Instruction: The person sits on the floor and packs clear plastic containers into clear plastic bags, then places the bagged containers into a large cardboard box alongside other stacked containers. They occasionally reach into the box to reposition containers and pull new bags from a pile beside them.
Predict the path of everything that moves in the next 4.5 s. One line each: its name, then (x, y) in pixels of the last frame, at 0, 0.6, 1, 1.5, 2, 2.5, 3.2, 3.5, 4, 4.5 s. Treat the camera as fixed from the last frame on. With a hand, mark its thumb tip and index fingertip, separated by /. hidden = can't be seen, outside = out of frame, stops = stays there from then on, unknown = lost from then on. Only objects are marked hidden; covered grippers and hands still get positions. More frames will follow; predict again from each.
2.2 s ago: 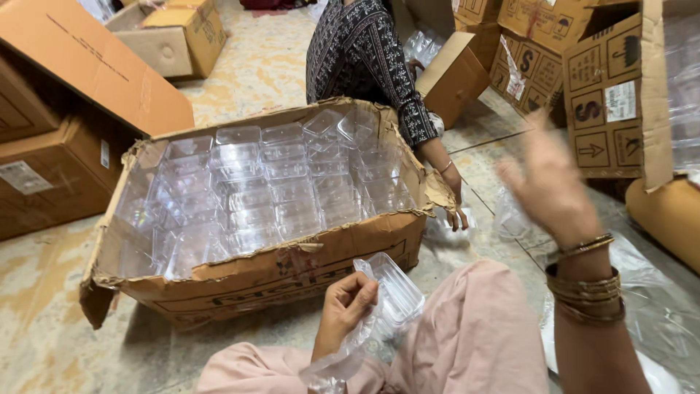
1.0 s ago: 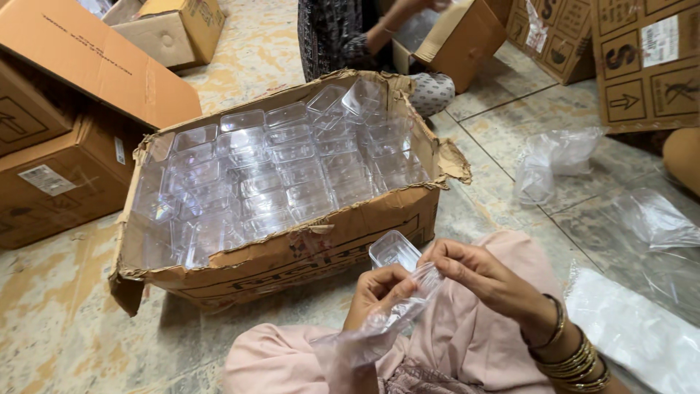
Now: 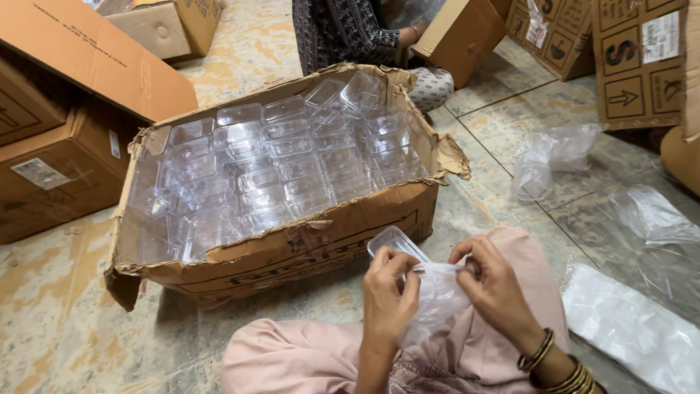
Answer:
clear plastic bag: (434, 298) (423, 281) (398, 273) (483, 305) (486, 295) (491, 311) (494, 301) (483, 295) (489, 303) (502, 305)
clear plastic container: (396, 250) (394, 244) (399, 249) (495, 271) (487, 274) (495, 261) (494, 265) (492, 268) (493, 294) (503, 291)
left hand: (410, 273)/(416, 267) (398, 260)/(400, 248) (390, 260)/(381, 246) (518, 292)/(471, 243) (498, 289)/(467, 246) (482, 266)/(464, 240) (469, 270)/(464, 264) (465, 261)/(459, 263) (471, 267)/(466, 279) (470, 265)/(466, 270)
right hand: (460, 275)/(454, 264) (444, 245)/(429, 231) (428, 241)/(419, 232) (524, 279)/(521, 271) (519, 274)/(507, 252) (522, 271)/(519, 244) (535, 276)/(519, 249) (522, 280)/(512, 238) (524, 286)/(508, 270) (532, 282)/(515, 262)

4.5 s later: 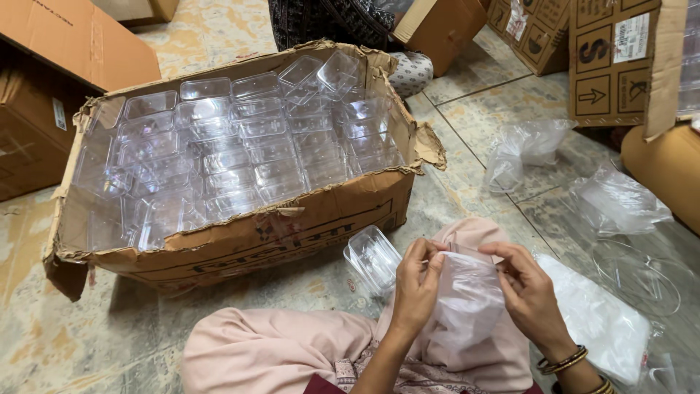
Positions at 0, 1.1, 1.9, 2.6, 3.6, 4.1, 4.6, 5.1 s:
clear plastic bag: (468, 295) (530, 220) (481, 173) (481, 173) (481, 173) (481, 173) hidden hidden
clear plastic container: (470, 282) (535, 207) (486, 168) (486, 168) (486, 168) (486, 168) hidden hidden
flat pile of plastic bags: (596, 320) (596, 320) (596, 320) (577, 315) (575, 318) (590, 328) (566, 292) (554, 280)
left hand: (439, 256)/(436, 261) (413, 263)/(397, 242) (246, 268)/(248, 267) (272, 248)/(272, 255) (280, 243)/(273, 251) (275, 247)/(268, 252) (288, 243)/(281, 246) (288, 244)/(281, 247)
right hand: (498, 274)/(483, 253) (517, 244)/(550, 219) (553, 252)/(548, 247) (593, 340)/(607, 343) (562, 294)/(560, 299) (586, 304)/(583, 298) (561, 282)/(565, 273) (538, 261)/(534, 260)

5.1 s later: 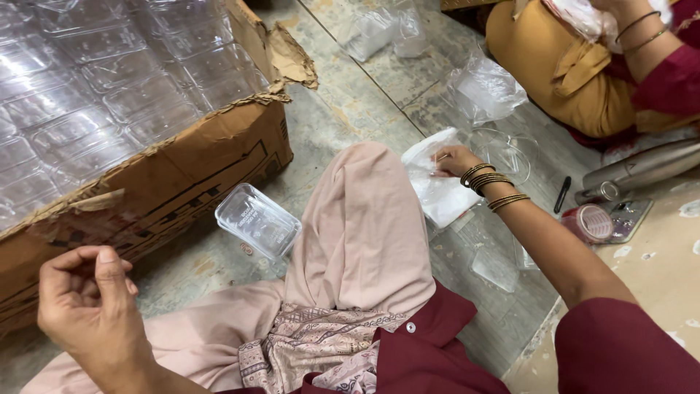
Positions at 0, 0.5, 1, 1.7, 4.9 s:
left hand: (107, 246)/(97, 253) (122, 244)/(115, 248) (126, 238)/(122, 240) (236, 228)/(233, 220) (13, 291)/outside
right hand: (427, 161)/(424, 161) (434, 155)/(427, 155) (440, 135)/(443, 138) (517, 96)/(513, 112) unknown

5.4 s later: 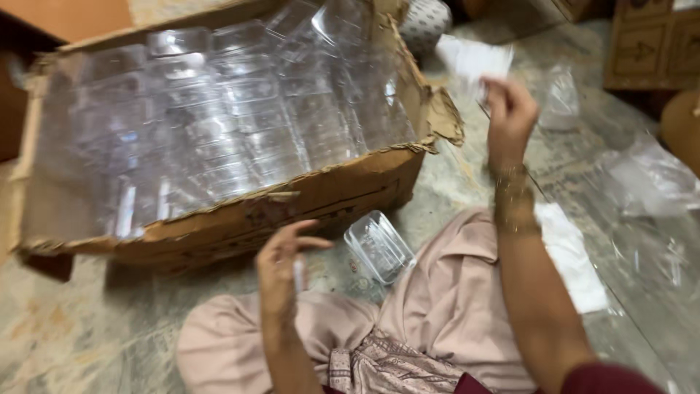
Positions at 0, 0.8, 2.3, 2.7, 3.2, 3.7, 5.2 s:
clear plastic bag: (475, 61) (375, 306) (337, 317) (337, 307) (353, 304) (402, 286) (363, 268)
left hand: (289, 232)/(309, 223) (382, 294)/(375, 231) (386, 262)/(381, 262) (382, 259)/(377, 259) (386, 250)/(388, 254) (374, 275)/(376, 277) (364, 239)/(344, 222)
right hand: (492, 92)/(482, 85) (391, 260)/(387, 233) (400, 262)/(397, 256) (401, 260)/(401, 254) (401, 256)/(401, 251) (448, 221)/(443, 234) (401, 243)/(391, 229)

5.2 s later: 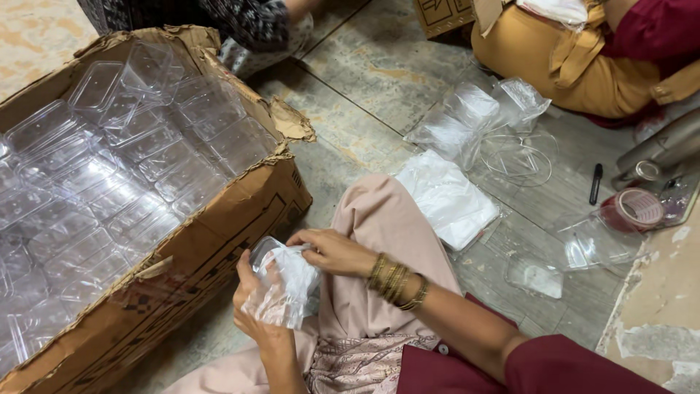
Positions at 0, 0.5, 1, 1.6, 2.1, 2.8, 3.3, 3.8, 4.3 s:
clear plastic bag: (282, 287) (278, 288) (272, 294) (283, 288) (284, 277) (295, 266) (294, 249) (295, 243) (286, 261)
clear plastic container: (276, 265) (274, 263) (272, 264) (276, 260) (271, 259) (271, 259) (271, 244) (276, 236) (272, 249)
bagged clear container: (518, 101) (519, 97) (473, 77) (299, 96) stops
left hand: (271, 260)/(246, 253) (267, 266)/(243, 257) (265, 268)/(242, 259) (275, 263)/(245, 259) (268, 251)/(242, 254) (258, 268)/(235, 261) (260, 256)/(232, 248) (259, 252)/(246, 245) (254, 252)/(248, 237)
right hand: (306, 247)/(293, 238) (509, 119)/(535, 82) (474, 104)/(476, 73) (354, 78)/(359, 56) (287, 239)/(284, 230) (295, 238)/(282, 234) (307, 229)/(289, 222) (296, 217)/(279, 205) (302, 242)/(271, 224)

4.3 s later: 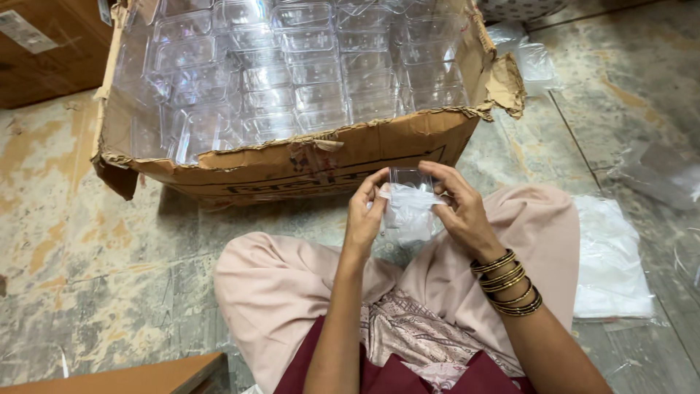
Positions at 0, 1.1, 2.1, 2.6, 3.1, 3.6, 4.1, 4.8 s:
clear plastic bag: (411, 212) (416, 239) hidden hidden hidden hidden hidden hidden
clear plastic container: (411, 195) (419, 222) hidden hidden hidden hidden hidden hidden
clear plastic bag: hidden hidden (391, 194) (397, 194) (402, 214) (407, 210) (413, 202) (402, 228)
left hand: (389, 187)/(390, 171) (403, 194)/(403, 196) (399, 202)/(391, 180) (381, 189)/(396, 193) (392, 195)/(379, 184) (386, 197)/(380, 179) (384, 204)/(388, 189) (389, 183)/(394, 201)
right hand: (439, 206)/(425, 173) (448, 213)/(436, 198) (520, 103)/(526, 96) (432, 177)/(427, 183) (432, 182)/(423, 191) (420, 192)/(421, 184) (434, 178)/(424, 186) (411, 194)/(413, 199)

